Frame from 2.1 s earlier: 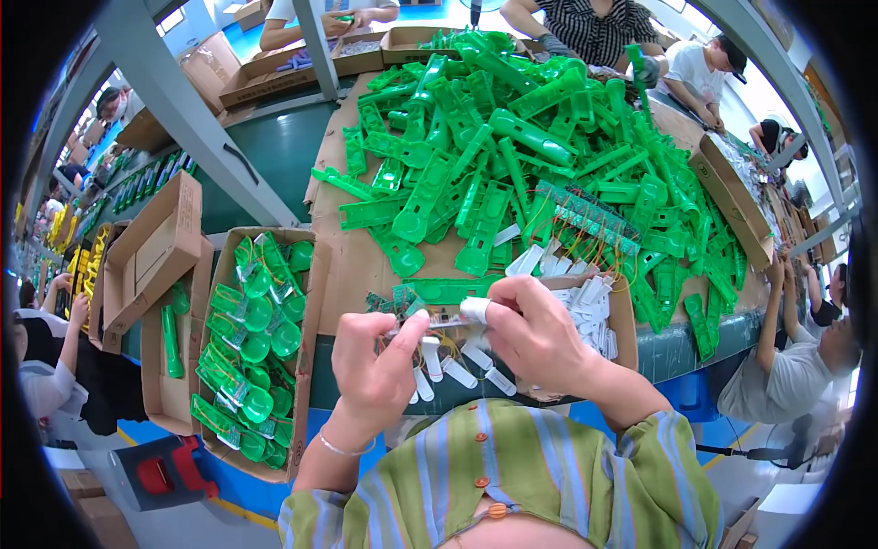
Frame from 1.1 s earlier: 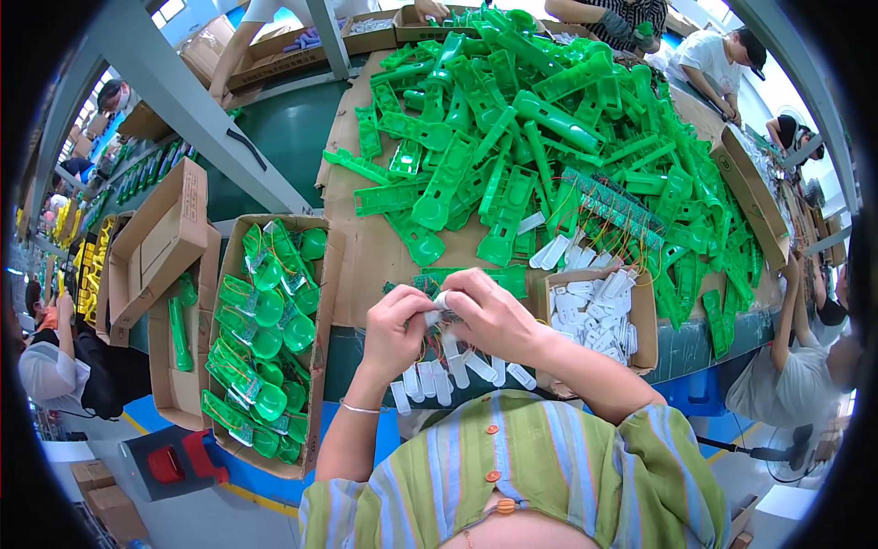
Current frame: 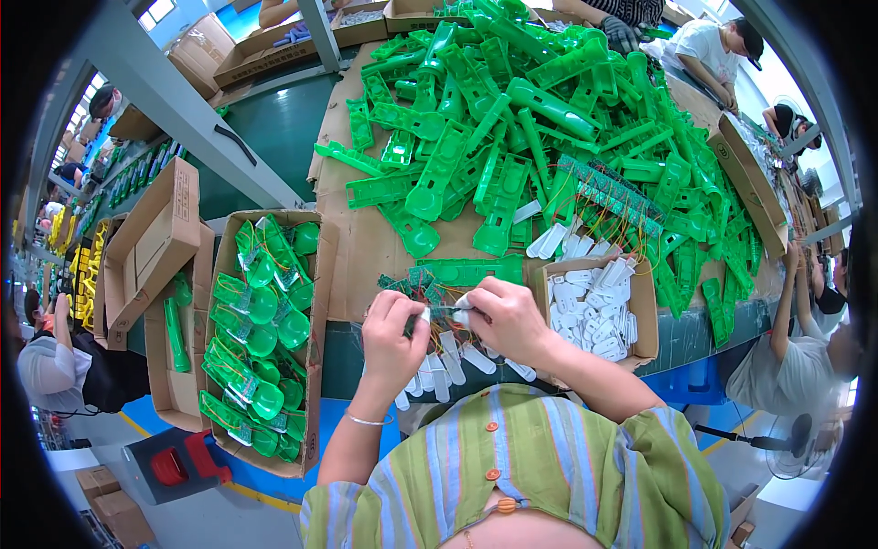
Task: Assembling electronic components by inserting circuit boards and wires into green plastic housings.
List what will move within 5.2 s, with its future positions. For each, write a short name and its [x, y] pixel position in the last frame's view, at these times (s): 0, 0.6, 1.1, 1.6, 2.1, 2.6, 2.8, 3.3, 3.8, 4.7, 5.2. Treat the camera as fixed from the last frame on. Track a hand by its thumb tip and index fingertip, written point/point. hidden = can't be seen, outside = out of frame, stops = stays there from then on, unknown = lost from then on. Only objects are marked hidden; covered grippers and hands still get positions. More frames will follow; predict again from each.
circuit board strip with wires and white cells: [439, 313] [431, 305] [422, 297] hidden hidden hidden hidden hidden hidden hidden hidden
circuit board strip with wires and white cells: [609, 184] [609, 184] [590, 182] [550, 243] [488, 272] [477, 306] [476, 322] [429, 298] [435, 297] [434, 303] [420, 300]
left hand: [418, 319]/[417, 306] [419, 304]/[420, 295] [381, 304]/[376, 266] [489, 276]/[514, 245] [440, 295]/[449, 274] [451, 318]/[460, 304] [436, 340]/[450, 327] [410, 301]/[409, 281] [424, 298]/[425, 283] [411, 302]/[410, 291] [406, 299]/[411, 288]
right hand: [470, 313]/[470, 307] [445, 305]/[446, 298] [626, 207]/[625, 192] [590, 240]/[594, 233] [546, 284]/[535, 268] [521, 301]/[507, 293] [520, 322]/[508, 317] [459, 300]/[458, 295] [449, 300]/[447, 280] [467, 306]/[464, 297] [433, 310]/[434, 297]

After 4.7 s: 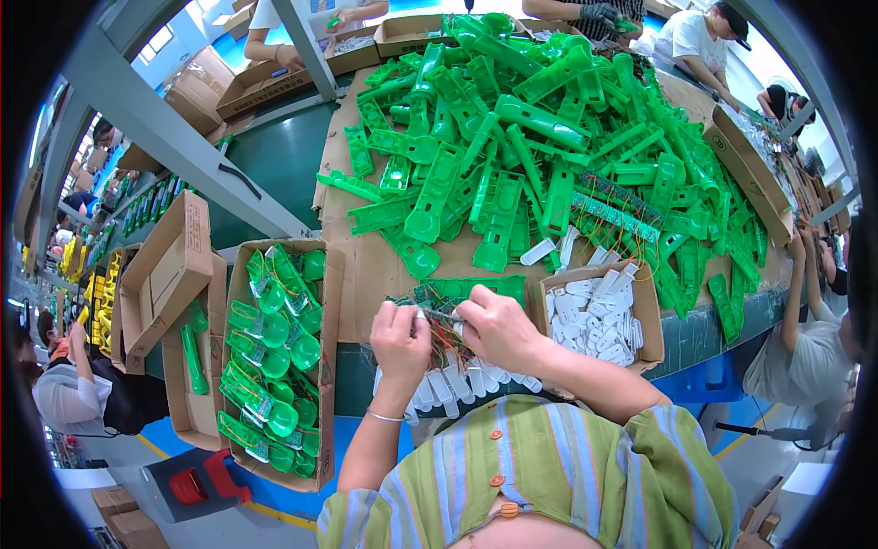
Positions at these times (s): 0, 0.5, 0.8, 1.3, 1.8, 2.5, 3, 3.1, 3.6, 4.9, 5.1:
circuit board strip with wires and white cells: [615, 217] [615, 217] [623, 215] [608, 171] [514, 265] [442, 306] [445, 297] [432, 310] [443, 301] [446, 318] [431, 312]
left hand: [418, 321]/[416, 309] [413, 318]/[417, 307] [404, 317]/[405, 294] [427, 296]/[424, 275] [465, 294]/[480, 263] [423, 318]/[421, 308] [429, 312]/[432, 296] [418, 311]/[420, 300] [416, 314]/[423, 300] [428, 321]/[426, 323] [408, 316]/[407, 314]
right hand: [471, 321]/[467, 313] [439, 327]/[439, 315] [572, 233]/[572, 221] [641, 194]/[646, 184] [539, 275]/[529, 267] [485, 309]/[470, 302] [462, 305]/[454, 289] [456, 313]/[450, 298] [474, 298]/[465, 279] [461, 323]/[454, 311] [451, 320]/[442, 306]

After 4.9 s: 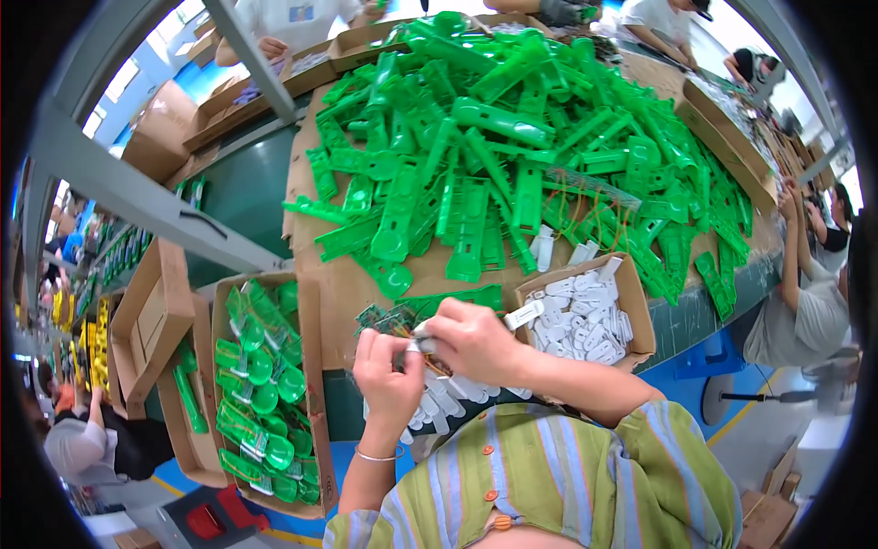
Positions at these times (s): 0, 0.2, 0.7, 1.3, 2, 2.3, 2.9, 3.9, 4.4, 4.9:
circuit board strip with wires and white cells: [416, 344] [402, 339] [388, 332] hidden hidden hidden hidden hidden hidden hidden
circuit board strip with wires and white cells: [593, 188] [593, 188] [576, 182] [554, 196] [476, 284] [460, 309] [413, 336] [425, 335] [425, 338] [419, 333]
left hand: [402, 346]/[399, 349] [383, 342]/[381, 341] [352, 332]/[338, 320] [370, 344]/[363, 335] [439, 313]/[451, 281] [428, 337]/[445, 311] [390, 339]/[391, 327] [391, 343]/[393, 338] [406, 349]/[412, 338] [396, 341]/[395, 326]
right hand: [435, 344]/[426, 334] [426, 341]/[415, 328] [607, 196]/[610, 186] [587, 204]/[586, 191] [527, 286]/[526, 275] [510, 315]/[500, 312] [441, 329]/[438, 328] [464, 324]/[451, 314] [456, 328]/[452, 320] [451, 328]/[447, 322]

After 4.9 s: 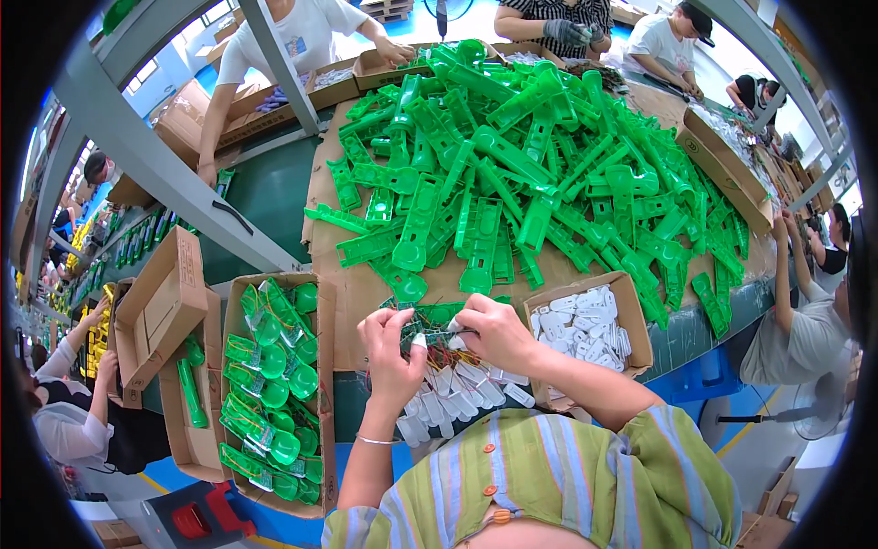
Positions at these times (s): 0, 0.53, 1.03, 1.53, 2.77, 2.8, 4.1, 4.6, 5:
circuit board strip with wires and white cells: [436, 334] [432, 346] [413, 316] hidden hidden hidden hidden hidden hidden
cardboard box of white plastic parts: [584, 334] [584, 334] [584, 334] [581, 339] [575, 317] stops
green plastic housing: [538, 220] [538, 220] [538, 220] [538, 220] [463, 300] [456, 305] [433, 327] [422, 338] [407, 351]
white plastic switch slider: hidden hidden hidden hidden hidden hidden [472, 328] [449, 354] [436, 368]
left hand: [412, 341]/[413, 326] [425, 349]/[423, 342] [434, 337]/[430, 312] [529, 392]/[543, 375] [481, 334]/[466, 305] [470, 336]/[457, 307] [470, 362]/[433, 317] [455, 374]/[399, 321] [441, 385]/[384, 335]
right hand: [465, 332]/[462, 326] [449, 344]/[444, 333] [452, 313]/[451, 285] [578, 270]/[579, 256] [576, 329]/[568, 322] [576, 328]/[568, 321] [492, 332]/[489, 316] [455, 359]/[453, 345] [440, 370]/[441, 362]

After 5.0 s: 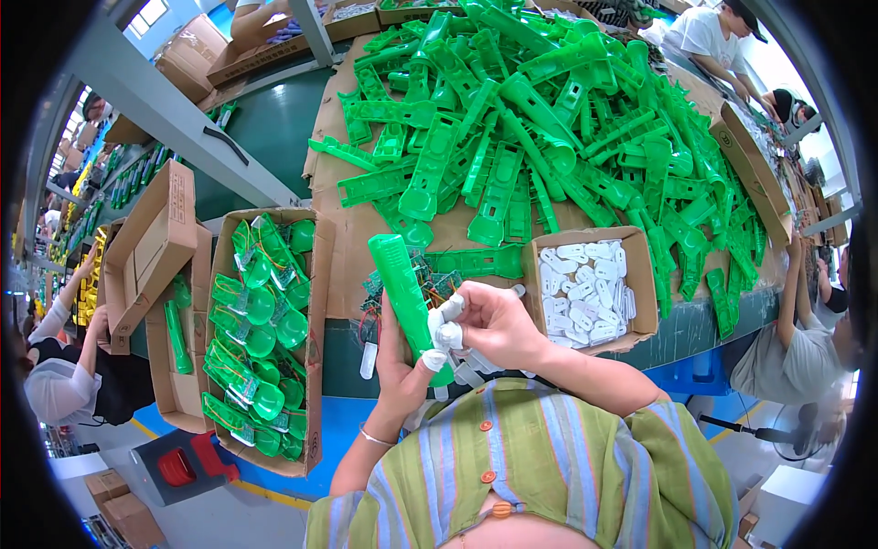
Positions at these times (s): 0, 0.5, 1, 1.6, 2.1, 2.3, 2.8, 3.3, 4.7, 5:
green plastic housing: [407, 305] [345, 306] [381, 284] [398, 260] [406, 263] [407, 264] [401, 261] [421, 263] [392, 241] [407, 241]
white plastic switch slider: [438, 327] [365, 327] [403, 314] [393, 301] [398, 303] [400, 302] [396, 299] [417, 299] [378, 281] [394, 284]
small circuit board with wired white cell: hidden hidden [448, 300] [415, 310] [418, 308] [419, 308] [413, 308] [431, 305] [395, 286] [411, 289]
left hand: [442, 347]/[384, 285] [375, 334]/[358, 293] [413, 323]/[402, 267] [396, 313]/[410, 271] [396, 311]/[414, 275] [398, 315]/[414, 279] [398, 313]/[412, 279] [435, 315]/[428, 278] [411, 293]/[405, 247] [429, 296]/[424, 255]
right hand: [442, 330]/[444, 320] [494, 247]/[482, 231] [470, 293]/[466, 280] [438, 301]/[440, 291] [440, 301]/[445, 294] [440, 304]/[444, 295] [439, 321]/[433, 296] [458, 325]/[457, 310] [573, 359]/[480, 277] [526, 316]/[505, 291]

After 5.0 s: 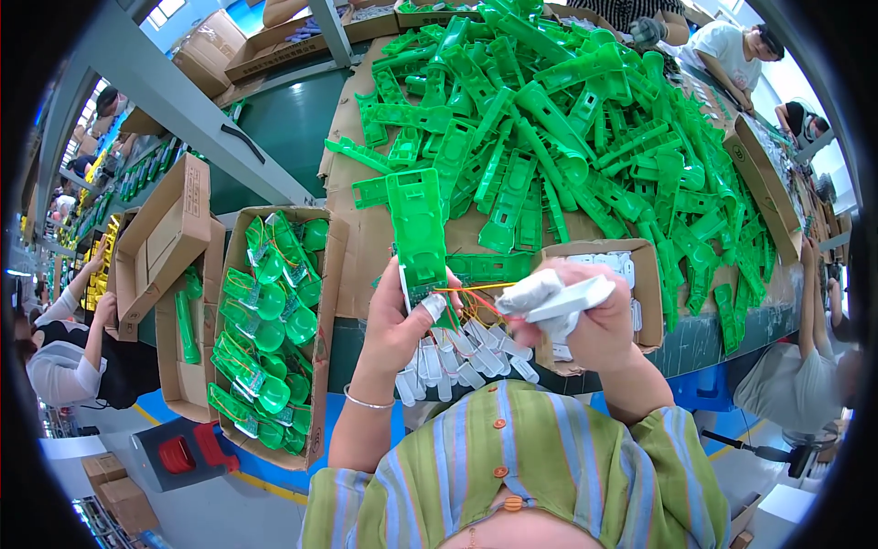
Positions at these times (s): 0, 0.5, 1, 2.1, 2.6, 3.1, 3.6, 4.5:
green plastic housing: [420, 244] [443, 270] [470, 293] [253, 287] [262, 262] hidden hidden hidden
white plastic switch slider: [405, 287] [427, 308] [447, 327] [246, 303] hidden hidden hidden hidden
small circuit board with wired white cell: [421, 292] [447, 300] [464, 331] hidden hidden hidden hidden hidden
green plastic housing: [370, 192] [370, 192] [370, 192] [370, 192] [393, 189] [481, 167] [484, 229] [480, 277]
left hand: [438, 300]/[436, 259] [447, 313]/[440, 266] [478, 345]/[470, 282] [274, 312]/[235, 294] [393, 196]/[379, 171] [421, 162]/[432, 152] [484, 272]/[491, 242] [502, 333]/[467, 260]
right hand: [531, 325]/[512, 299] [504, 259]/[487, 282] [517, 233]/[513, 204] [373, 205]/[366, 171] [440, 169]/[427, 151] [542, 211]/[557, 160] [527, 305]/[517, 306] [503, 309]/[503, 278]

